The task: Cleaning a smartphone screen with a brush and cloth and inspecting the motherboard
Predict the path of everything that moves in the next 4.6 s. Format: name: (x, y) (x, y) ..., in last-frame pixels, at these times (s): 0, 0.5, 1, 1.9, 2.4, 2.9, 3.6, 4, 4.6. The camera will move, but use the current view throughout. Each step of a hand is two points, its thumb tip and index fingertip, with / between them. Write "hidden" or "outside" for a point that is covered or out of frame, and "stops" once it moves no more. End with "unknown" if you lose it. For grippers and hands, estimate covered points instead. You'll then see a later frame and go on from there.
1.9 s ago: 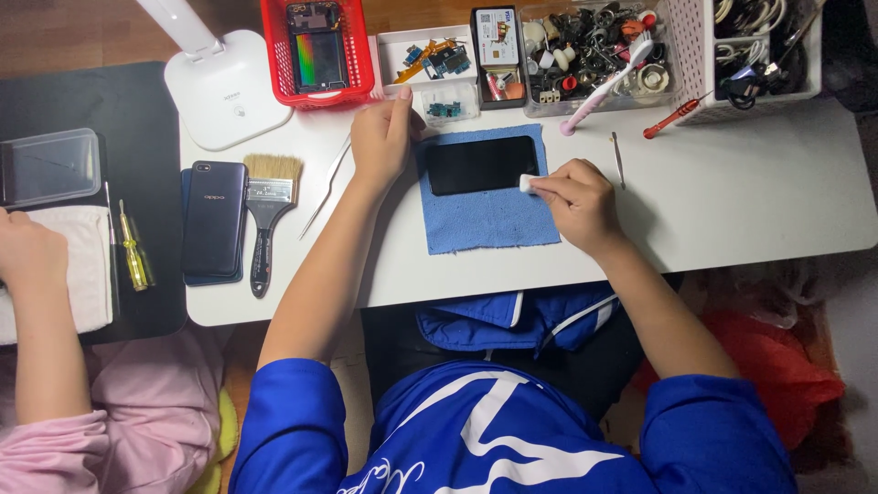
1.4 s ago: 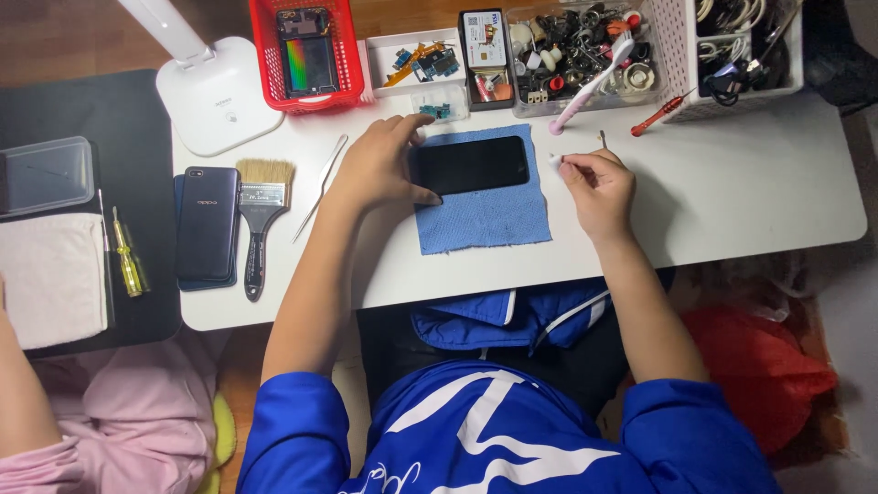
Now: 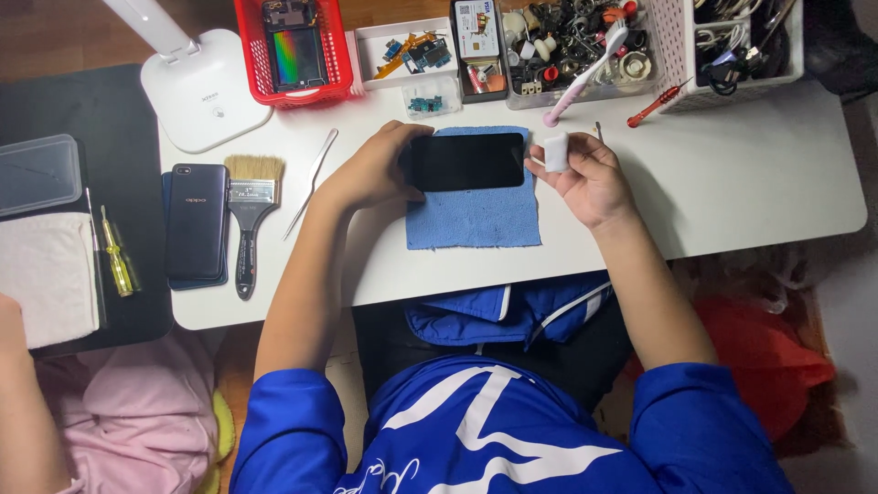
small white wipe: (554, 152) (572, 157) (578, 167) (575, 172) (574, 170) (560, 165) (464, 149) (452, 127) (461, 140)
left hand: (418, 204)/(430, 129) (420, 199)/(430, 127) (422, 198)/(430, 126) (423, 197)/(430, 126) (417, 199)/(425, 131) (415, 213)/(426, 140) (468, 164)/(464, 128) (448, 143)/(441, 132) (455, 159)/(450, 146)
right hand: (568, 149)/(567, 140) (581, 158)/(585, 139) (586, 170)/(588, 155) (582, 174)/(581, 161) (582, 172)/(582, 162) (570, 167)/(572, 148) (476, 146)/(477, 131) (453, 152)/(454, 123) (479, 149)/(468, 107)

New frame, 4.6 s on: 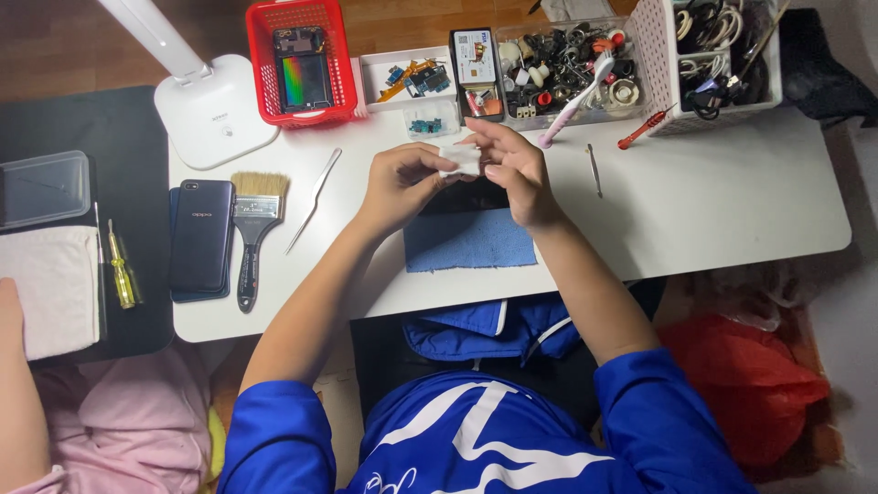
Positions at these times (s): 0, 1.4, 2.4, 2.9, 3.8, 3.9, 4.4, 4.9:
small white wipe: (461, 159) (385, 140) hidden hidden hidden hidden hidden hidden
thin metal pry tool: (594, 170) (604, 168) (600, 174) (595, 169) (629, 185) stops
left hand: (456, 176)/(451, 164) (372, 129)/(351, 133) (397, 130)/(380, 128) (400, 131)/(385, 131) (397, 126)/(385, 128) (397, 126)/(385, 128) (396, 126)/(383, 133) (397, 129)/(384, 139)
right hand: (478, 167)/(468, 127) (599, 182)/(616, 169) (611, 181)/(614, 186) (568, 184)/(567, 179) (564, 298)/(553, 293) (564, 302)/(553, 298) (723, 156)/(730, 166) (636, 158)/(645, 166)

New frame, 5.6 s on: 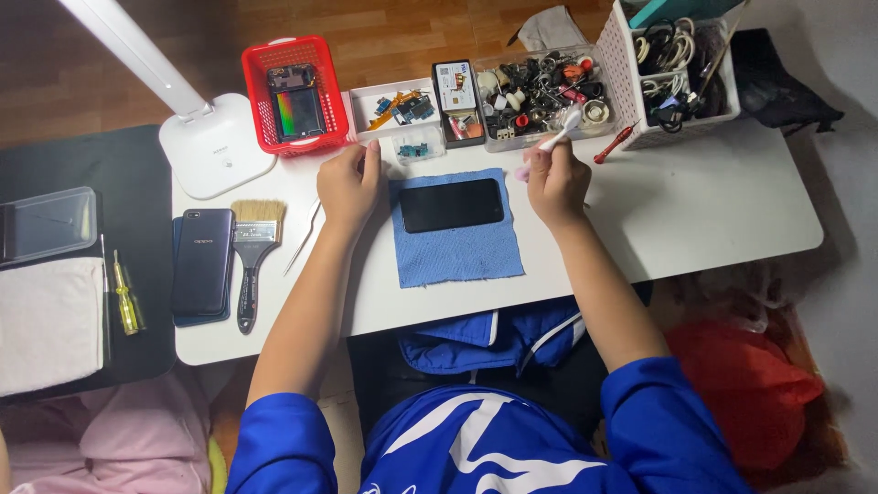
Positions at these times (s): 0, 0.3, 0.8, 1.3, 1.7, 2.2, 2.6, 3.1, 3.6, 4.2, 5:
pink and white toothbrush: (551, 143) (565, 129) (537, 133) (512, 142) (506, 154) (531, 131) (485, 199) (505, 168) (502, 167) (500, 168) (521, 167)
right hand: (537, 147)/(539, 155) (564, 142)/(558, 145) (540, 143)/(537, 156) (519, 149)/(522, 171) (510, 159)/(522, 180) (533, 144)/(532, 170) (482, 199)/(490, 203) (503, 171)/(515, 181) (502, 172)/(513, 184) (502, 174)/(513, 187) (525, 169)/(516, 182)

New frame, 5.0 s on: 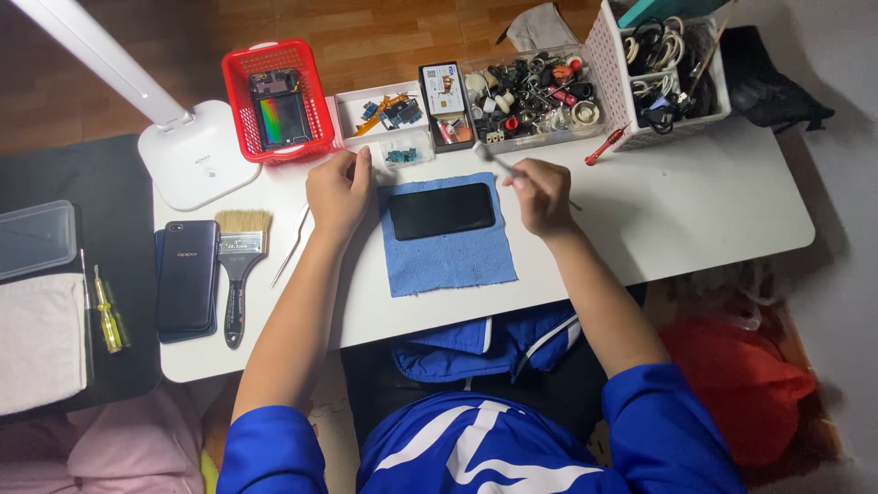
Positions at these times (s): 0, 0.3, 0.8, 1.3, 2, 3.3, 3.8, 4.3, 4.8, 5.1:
pink and white toothbrush: (512, 172) (494, 176) (501, 162) (505, 166) (492, 170) (501, 162) (480, 228) (449, 231) (453, 246) (541, 190)
right hand: (516, 175)/(507, 187) (497, 183)/(504, 195) (505, 173)/(497, 189) (512, 169)/(501, 189) (499, 173)/(511, 190) (506, 176)/(502, 176) (505, 242)/(496, 222) (473, 248)/(461, 229) (475, 253)/(463, 239) (544, 221)/(536, 210)

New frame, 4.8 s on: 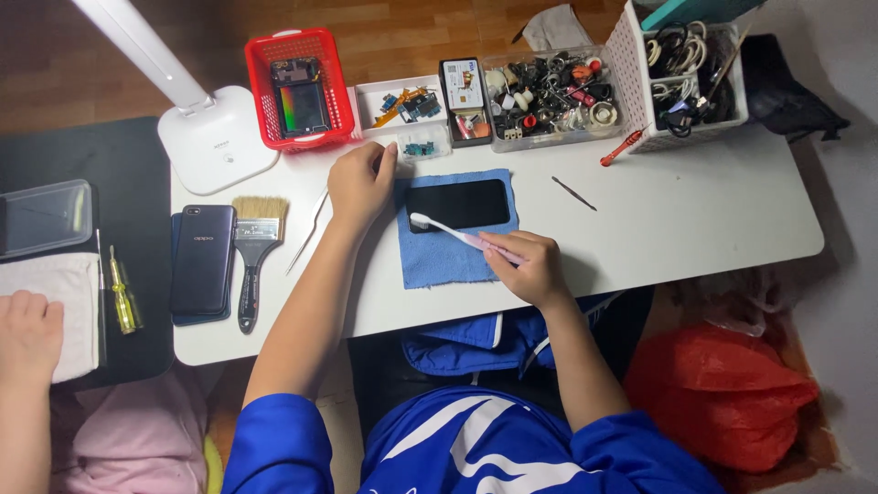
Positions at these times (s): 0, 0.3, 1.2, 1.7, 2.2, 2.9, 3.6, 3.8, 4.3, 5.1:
pink and white toothbrush: (468, 239) (557, 186) (463, 219) (443, 224) (448, 234) (473, 228) (486, 230) (461, 250) (491, 238) (485, 243)
left hand: (394, 147)/(386, 165) (393, 149)/(385, 165) (408, 176)/(393, 172) (404, 182)/(397, 171) stops
right hand: (490, 247)/(479, 232) (559, 218)/(551, 206) (486, 237)/(480, 220) (473, 241)/(466, 225) (475, 251)/(469, 234) (496, 251)/(488, 235) (505, 258)/(501, 243) (490, 269)/(483, 257) (514, 263)/(509, 248) (509, 267)/(503, 255)

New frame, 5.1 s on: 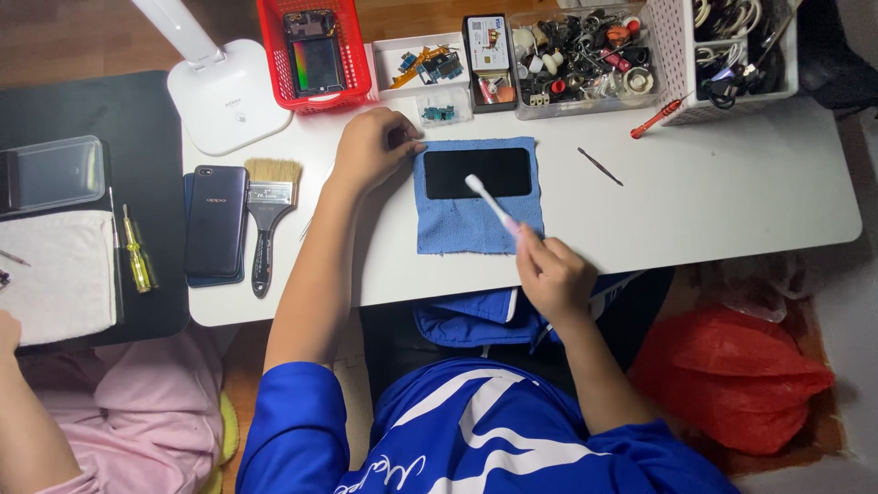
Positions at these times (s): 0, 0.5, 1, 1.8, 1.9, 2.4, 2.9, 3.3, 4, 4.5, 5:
pink and white toothbrush: (502, 214) (540, 198) (540, 212) (542, 211) (547, 193) (522, 185) (549, 187) (552, 198) (478, 197) (463, 182) (467, 196)
right hand: (526, 241)/(521, 227) (553, 231)/(549, 218) (565, 236)/(561, 222) (565, 238)/(562, 223) (561, 224)/(560, 207) (538, 215)/(539, 198) (559, 221)/(560, 204) (564, 230)/(564, 215) (506, 217)/(500, 203) (486, 202)/(480, 189) (498, 209)/(488, 196)

